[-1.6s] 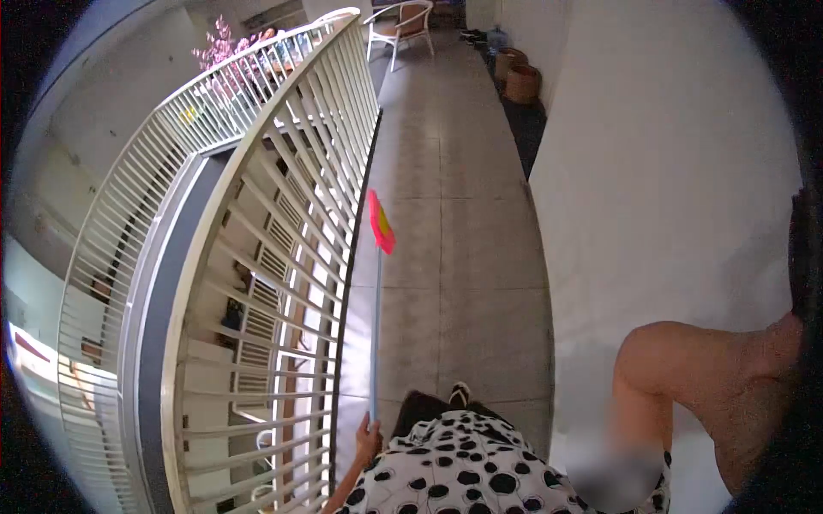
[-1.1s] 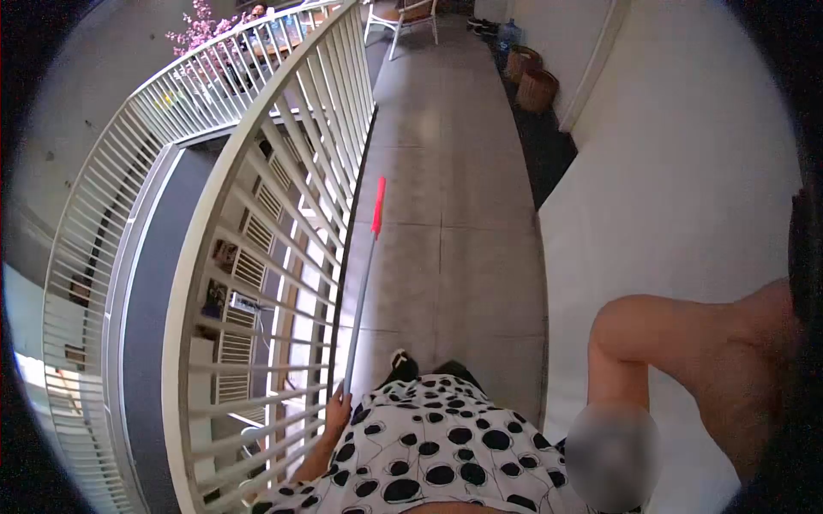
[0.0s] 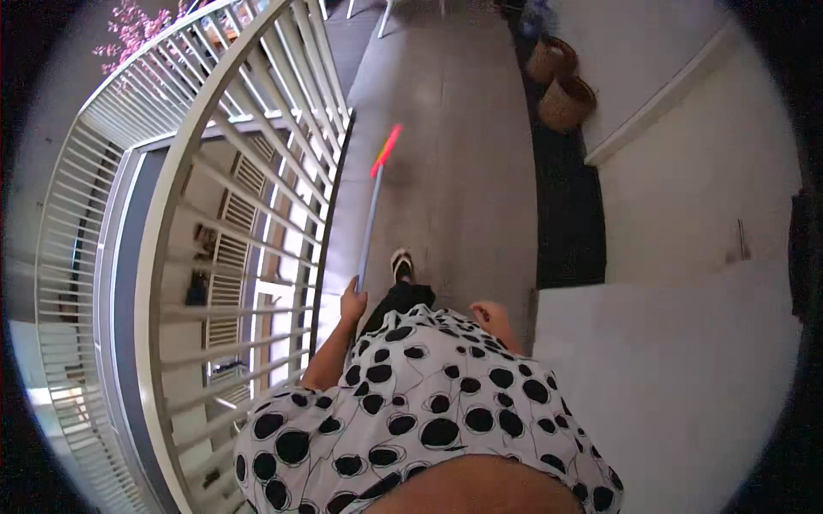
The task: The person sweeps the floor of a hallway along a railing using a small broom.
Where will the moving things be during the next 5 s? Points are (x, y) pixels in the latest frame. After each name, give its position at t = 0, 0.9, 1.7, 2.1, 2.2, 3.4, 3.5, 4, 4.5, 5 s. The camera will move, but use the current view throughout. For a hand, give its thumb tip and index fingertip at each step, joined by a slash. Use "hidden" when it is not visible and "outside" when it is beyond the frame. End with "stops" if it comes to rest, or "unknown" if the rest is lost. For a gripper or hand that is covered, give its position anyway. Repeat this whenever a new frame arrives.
pink broom with light blue handle: (374, 206) (364, 202) (364, 351) (445, 197) (447, 191) (511, 237) (516, 248) (495, 128) (491, 210) (456, 160)
left hand: (363, 293)/(354, 279) (341, 285)/(345, 271) (370, 505)/(356, 488) (351, 310)/(357, 286) (352, 248)/(360, 224) (500, 211)/(500, 201) (513, 215)/(514, 205) (501, 91)/(498, 72) (499, 168)/(495, 152) (476, 150)/(472, 133)
right hand: (475, 311)/(473, 308) (493, 268)/(492, 267) (465, 290)/(461, 288) (401, 261)/(389, 243) (398, 237)/(389, 219) (492, 251)/(492, 248) (497, 262)/(500, 264) (468, 153)/(472, 153) (471, 241)/(474, 237) (424, 188)/(427, 173)

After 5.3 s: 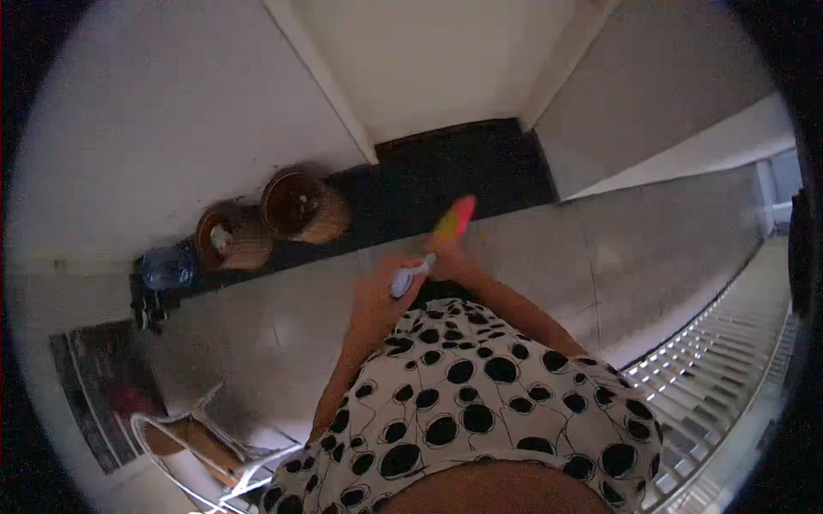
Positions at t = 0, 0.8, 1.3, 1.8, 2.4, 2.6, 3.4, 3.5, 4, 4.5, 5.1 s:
pink broom with light blue handle: (430, 260) (410, 214) (408, 208) (435, 248) (415, 222) (384, 243) (432, 212) (438, 219) (502, 300) (489, 254) (498, 227)
left hand: (422, 276)/(413, 264) (422, 255)/(423, 241) (360, 232)/(347, 223) (433, 265)/(427, 254) (395, 260)/(383, 241) (390, 272)/(376, 251) (424, 247)/(420, 233) (422, 245)/(419, 232) (511, 284)/(511, 278) (497, 265)/(499, 254) (503, 271)/(523, 252)
right hand: (427, 267)/(426, 254) (388, 216)/(396, 209) (404, 214)/(407, 204) (431, 254)/(430, 248) (409, 232)/(406, 223) (370, 254)/(368, 246) (429, 219)/(426, 210) (433, 226)/(432, 216) (490, 308)/(498, 306) (473, 259)/(479, 244) (471, 226)/(478, 219)

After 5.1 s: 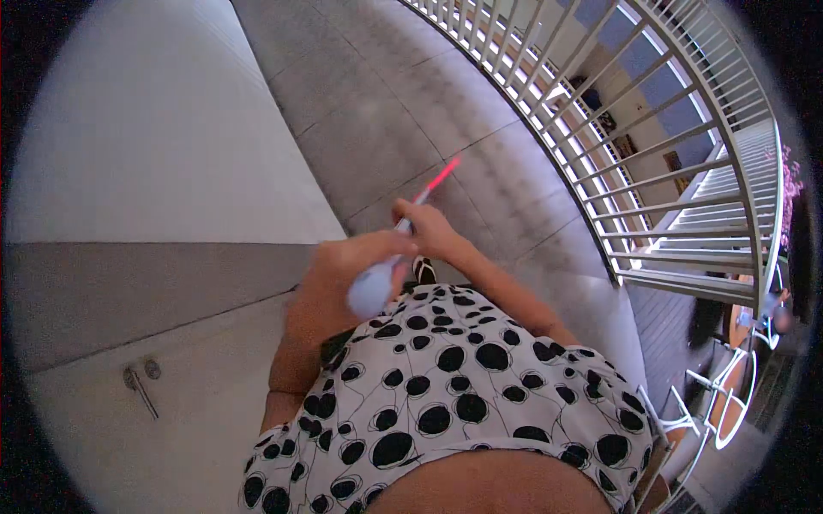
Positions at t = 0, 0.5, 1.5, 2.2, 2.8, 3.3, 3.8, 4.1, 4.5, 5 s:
pink broom with light blue handle: (405, 225) (413, 220) (431, 235) (446, 254) (403, 254) (421, 223) (452, 256) (405, 233) (405, 256) (428, 193)
left hand: (400, 275)/(406, 249) (429, 269)/(448, 253) (434, 270)/(441, 256) (428, 269)/(435, 254) (411, 261)/(410, 248) (428, 288)/(436, 272) (452, 262)/(454, 251) (421, 285)/(422, 269) (378, 276)/(377, 252) (429, 239)/(431, 221)
right hand: (399, 231)/(402, 221) (398, 224)/(398, 210) (418, 241)/(419, 228) (458, 264)/(462, 251) (407, 247)/(403, 233) (415, 224)/(411, 210) (451, 253)/(449, 243) (402, 226)/(399, 217) (408, 237)/(405, 227) (429, 194)/(423, 187)

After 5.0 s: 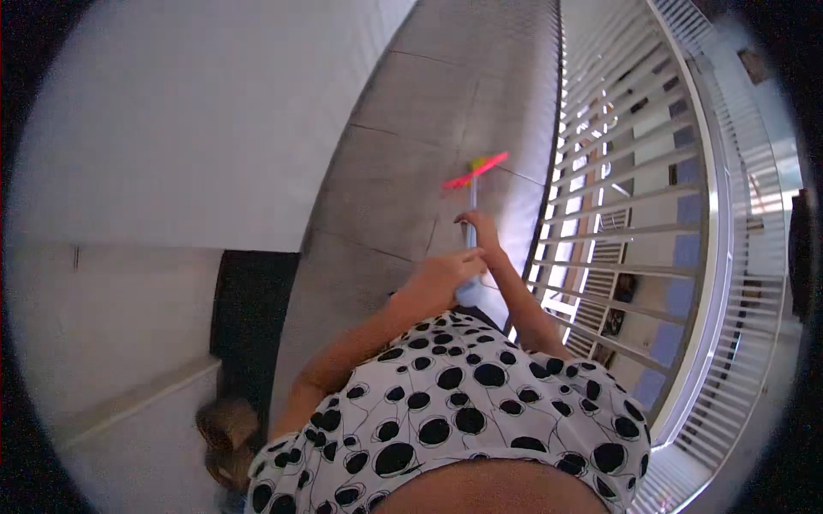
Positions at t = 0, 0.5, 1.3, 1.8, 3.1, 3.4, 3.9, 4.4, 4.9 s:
pink broom with light blue handle: (471, 234) (314, 408) (361, 349) (312, 378) (345, 350) (278, 446) (315, 371) (348, 287) (305, 373)
left hand: (471, 290)/(480, 274) (296, 504)/(285, 488) (332, 419)/(337, 401) (270, 453)/(267, 435) (304, 417)/(295, 408) (244, 512)/(227, 511) (298, 410)/(281, 407) (332, 343)/(320, 349) (264, 419)/(250, 429)
right hand: (461, 229)/(458, 220) (333, 375)/(310, 365) (386, 332)/(379, 323) (342, 352)/(334, 346) (368, 331)/(355, 327) (308, 424)/(294, 420) (338, 361)/(323, 357) (365, 273)/(355, 270) (327, 357)/(311, 356)

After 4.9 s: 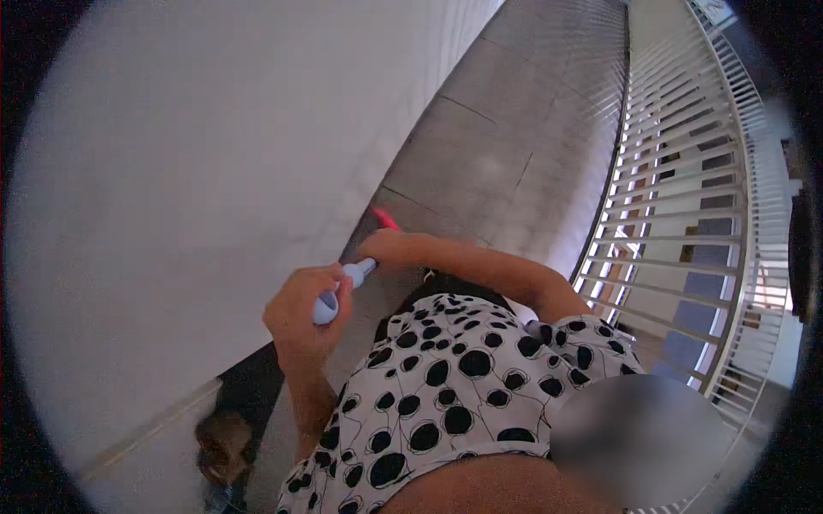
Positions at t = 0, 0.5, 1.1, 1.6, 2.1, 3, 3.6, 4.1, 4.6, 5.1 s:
pink broom with light blue handle: (365, 267) (468, 216) (496, 324) (505, 295) (539, 297) (509, 276) (511, 340) (534, 312) (552, 329) (530, 248)
left hand: (339, 281)/(326, 283) (468, 241)/(458, 235) (531, 302)/(530, 299) (526, 315)/(524, 304) (544, 355)/(556, 348) (504, 326)/(510, 320) (541, 338)/(539, 333) (543, 321)/(554, 313) (566, 343)/(579, 330) (527, 305)/(538, 300)
right hand: (371, 270)/(356, 264) (460, 211)/(458, 204) (476, 326)/(486, 321) (478, 285)/(486, 283) (513, 281)/(521, 282) (490, 260)/(502, 254) (487, 344)/(495, 340) (511, 288)/(518, 277) (510, 301)/(517, 290) (519, 233)/(524, 225)

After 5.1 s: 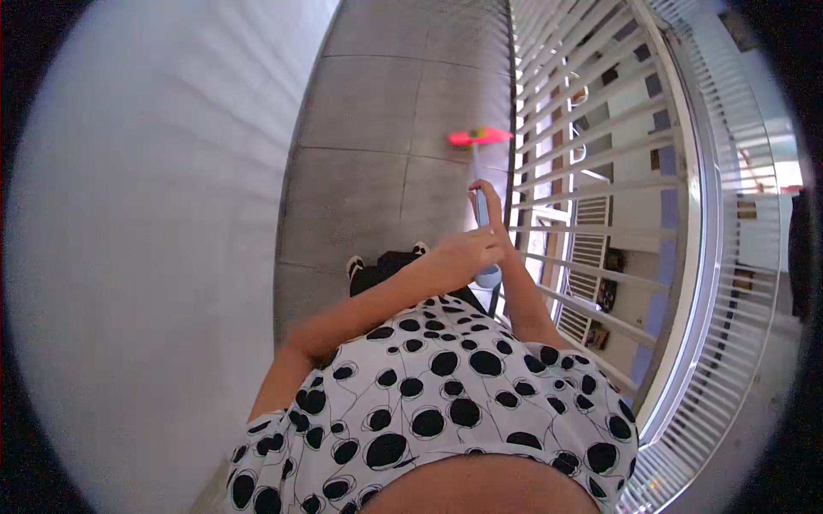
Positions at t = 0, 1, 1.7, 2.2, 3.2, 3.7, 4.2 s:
pink broom with light blue handle: (481, 208) (365, 236) (408, 261) (457, 181) (366, 280) (371, 289) (356, 252)
left hand: (487, 265)/(495, 257) (266, 253)/(274, 234) (370, 284)/(385, 268) (390, 257)/(371, 216) (374, 280)/(365, 278) (382, 292)/(374, 291) (368, 243)/(369, 237)
right hand: (474, 198)/(476, 189) (376, 246)/(376, 237) (416, 264)/(411, 256) (437, 203)/(439, 194) (376, 224)/(358, 267) (385, 294)/(383, 299) (363, 328)/(366, 300)

